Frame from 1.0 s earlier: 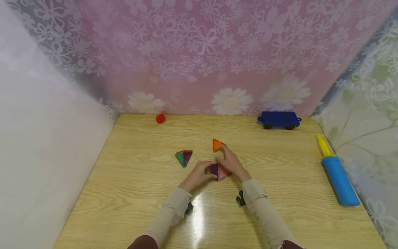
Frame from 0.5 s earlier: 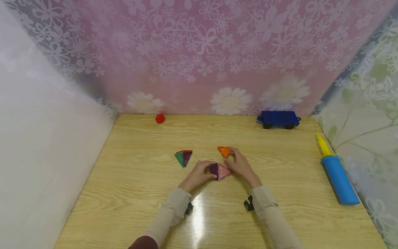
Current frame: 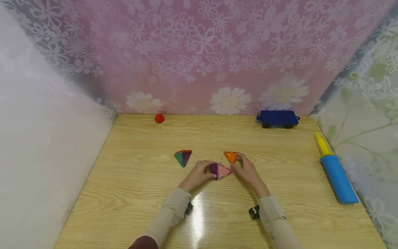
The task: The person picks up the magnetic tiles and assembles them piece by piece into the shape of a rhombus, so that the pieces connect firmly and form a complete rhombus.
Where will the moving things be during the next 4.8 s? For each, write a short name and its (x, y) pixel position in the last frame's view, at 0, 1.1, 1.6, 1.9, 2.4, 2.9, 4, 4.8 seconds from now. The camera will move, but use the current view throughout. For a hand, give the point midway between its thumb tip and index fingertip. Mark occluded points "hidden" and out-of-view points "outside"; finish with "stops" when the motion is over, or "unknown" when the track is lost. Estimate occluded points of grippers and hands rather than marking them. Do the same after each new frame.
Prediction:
orange triangular magnetic tile: (231, 156) (235, 159) (236, 160) (235, 160) (230, 161) (231, 163) (229, 166) (227, 167)
right hand: (238, 158) (242, 159) (243, 159) (242, 160) (238, 161) (236, 161) (230, 166) (229, 165)

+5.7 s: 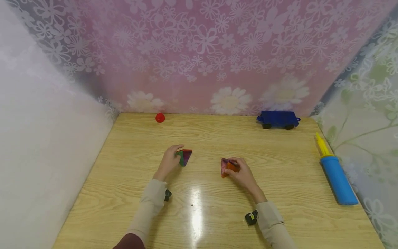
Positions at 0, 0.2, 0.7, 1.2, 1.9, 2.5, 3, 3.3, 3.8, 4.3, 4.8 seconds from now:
orange triangular magnetic tile: (230, 168) (229, 168) (229, 168) (228, 167) (226, 166) (224, 166) (223, 166) (223, 165) (221, 165) stops
purple and pink joined magnetic tiles: (225, 165) (225, 164) (224, 164) (224, 163) (221, 161) (219, 162) stops
green, red and purple tile pyramid: (184, 156) (184, 157) (190, 159) (196, 160) (207, 163) stops
left hand: (186, 150) (184, 154) (192, 156) (200, 158) (212, 161) stops
right hand: (230, 165) (231, 165) (232, 166) (232, 164) (229, 162) (227, 162) (226, 162) (225, 162) (222, 161) stops

